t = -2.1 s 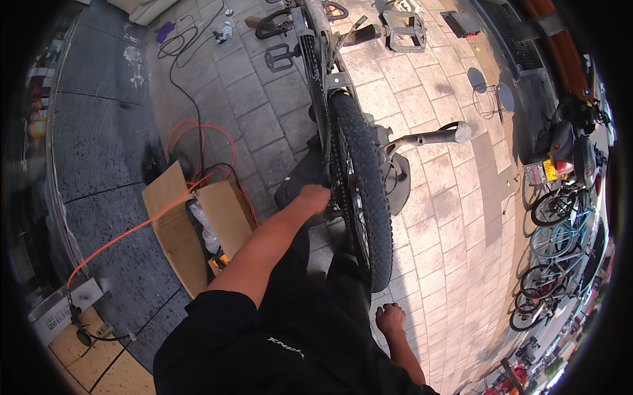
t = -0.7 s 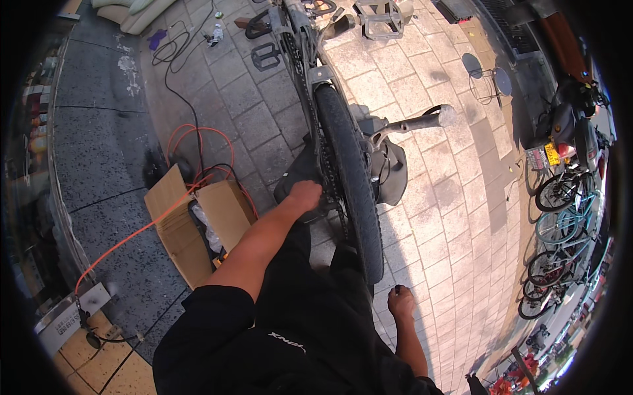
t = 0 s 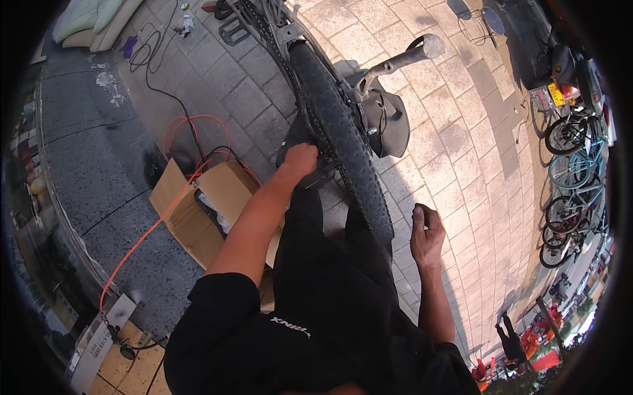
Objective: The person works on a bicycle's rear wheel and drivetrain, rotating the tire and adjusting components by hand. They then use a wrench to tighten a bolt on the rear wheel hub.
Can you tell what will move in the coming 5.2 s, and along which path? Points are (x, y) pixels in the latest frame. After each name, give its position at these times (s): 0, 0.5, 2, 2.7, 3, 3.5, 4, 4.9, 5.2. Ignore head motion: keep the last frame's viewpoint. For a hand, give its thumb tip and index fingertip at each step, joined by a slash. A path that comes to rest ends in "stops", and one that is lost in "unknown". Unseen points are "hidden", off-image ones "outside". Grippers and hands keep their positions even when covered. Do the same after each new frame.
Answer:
bicycle rear wheel with knobby black tire: (342, 148) (331, 146) (327, 143) (335, 144) stops
right hand: (421, 211)/(420, 207) (378, 252)/(390, 234) (406, 253)/(408, 256) (407, 225)/(411, 218) (373, 238)/(398, 209) (378, 254)/(396, 229) (375, 250)/(394, 228) (375, 249)/(392, 229) (377, 253)/(398, 224)

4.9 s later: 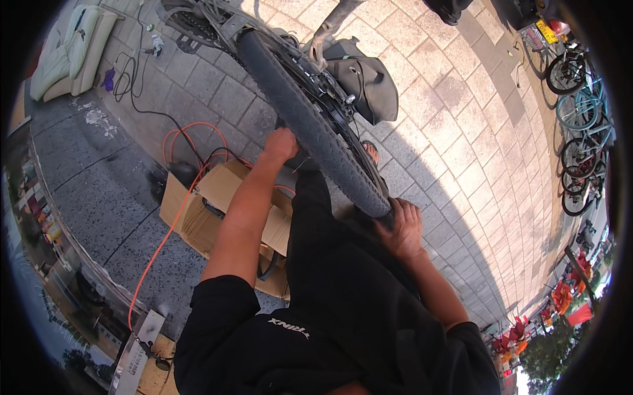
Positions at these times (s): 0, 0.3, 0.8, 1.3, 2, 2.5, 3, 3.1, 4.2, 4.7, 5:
bicycle rear wheel with knobby black tire: (315, 119) (316, 120) (317, 120) (315, 122) (309, 124) (309, 117) (307, 117) (307, 116) (314, 127) (316, 120) (330, 131)
left hand: (293, 140)/(291, 139) (294, 140)/(291, 138) (296, 141)/(296, 135) (294, 142)/(293, 133) (285, 146)/(282, 139) (290, 151)/(284, 148) (291, 158)/(287, 154) (290, 158)/(286, 154) (285, 143)/(280, 133) (265, 153)/(261, 147) (232, 164)/(228, 160)
right hand: (379, 221)/(393, 197) (380, 226)/(398, 191) (384, 219)/(394, 196) (399, 197)/(402, 188) (399, 213)/(404, 202) (341, 211)/(367, 164) (347, 212)/(365, 176) (349, 214)/(366, 179) (362, 215)/(380, 188) (369, 206)/(392, 187) (359, 214)/(395, 193)

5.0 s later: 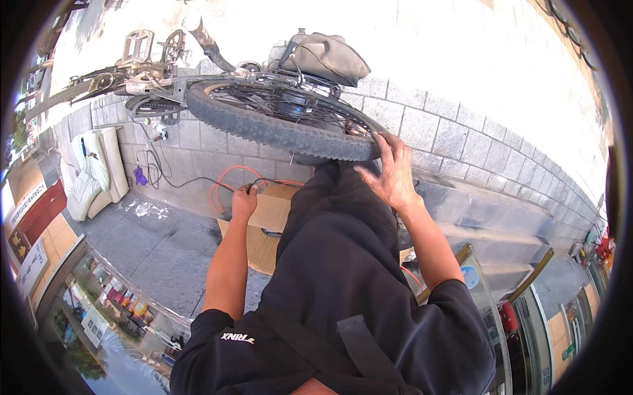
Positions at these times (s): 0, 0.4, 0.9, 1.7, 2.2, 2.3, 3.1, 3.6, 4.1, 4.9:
left hand: (255, 186)/(253, 186) (236, 165)/(232, 161) (229, 157)/(223, 152) (235, 202)/(232, 199) (242, 199)/(240, 195) (241, 200)/(240, 197) (242, 199)/(242, 197) (247, 192)/(246, 190) (253, 193)/(251, 192) (211, 142)/(200, 135)
right hand: (362, 170)/(379, 131) (352, 164)/(359, 137) (388, 154)/(400, 133) (342, 160)/(351, 129) (386, 163)/(397, 138) (391, 164)/(403, 138) (349, 169)/(356, 138) (404, 158)/(412, 142) (341, 162)/(346, 131) (384, 170)/(387, 139)

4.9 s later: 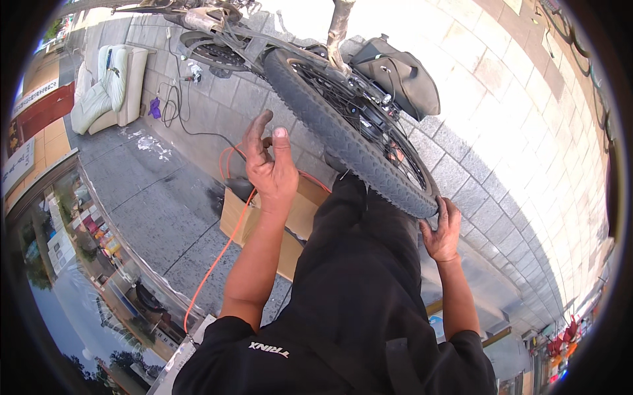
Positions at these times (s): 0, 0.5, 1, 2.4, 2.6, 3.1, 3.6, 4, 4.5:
left hand: (282, 132)/(269, 115) (301, 130)/(288, 109) (310, 128)/(301, 109) (307, 163)/(301, 145) (307, 158)/(302, 141) (309, 160)/(304, 142) (310, 163)/(307, 146) (309, 160)/(305, 144) (281, 128)/(282, 120)
right hand: (422, 221)/(440, 196) (433, 225)/(448, 192) (400, 213)/(421, 180) (407, 213)/(430, 189) (416, 216)/(437, 193) (436, 218)/(451, 197) (406, 216)/(428, 190) (419, 219)/(437, 197) (426, 220)/(446, 194)

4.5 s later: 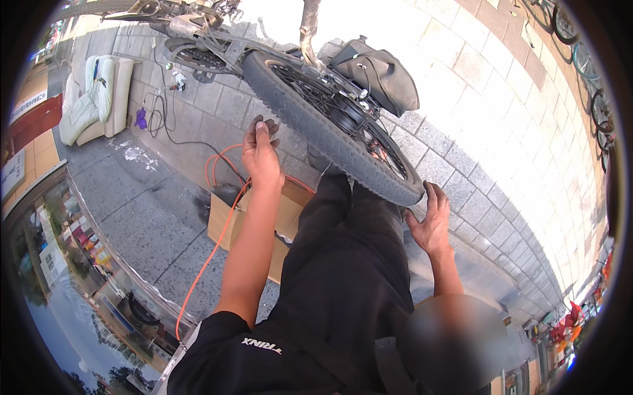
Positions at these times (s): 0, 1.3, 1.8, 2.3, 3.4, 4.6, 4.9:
left hand: (261, 126)/(263, 119) (273, 171)/(273, 168) (277, 175)/(276, 171) (278, 177)/(277, 173) (281, 178)/(280, 175) stops
right hand: (411, 211)/(429, 183) (390, 207)/(416, 174) (414, 205)/(428, 185) (426, 209)/(430, 205) (416, 207)/(432, 186) (398, 210)/(420, 182) (413, 208)/(428, 185)

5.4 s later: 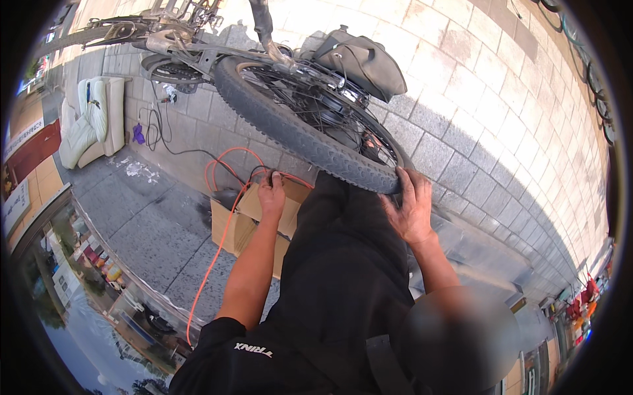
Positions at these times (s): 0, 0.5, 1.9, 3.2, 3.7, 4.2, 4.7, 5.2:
bicycle rear wheel with knobby black tire: (311, 120) (316, 117) (282, 108) (301, 121) (281, 105) (285, 106) (299, 116) (286, 106)
left hand: (276, 174)/(276, 170) (275, 171)/(275, 168) (250, 97)/(256, 84) (238, 127)/(237, 111) (225, 113)/(224, 98) (226, 108)/(225, 94) (228, 108)/(226, 94) (247, 104)/(246, 87)
right hand: (387, 198)/(402, 168) (403, 197)/(422, 167) (394, 168)/(388, 168) (439, 191)/(438, 196) (400, 195)/(418, 187) (370, 202)/(398, 183) (418, 215)/(434, 206) (376, 173)/(384, 160)

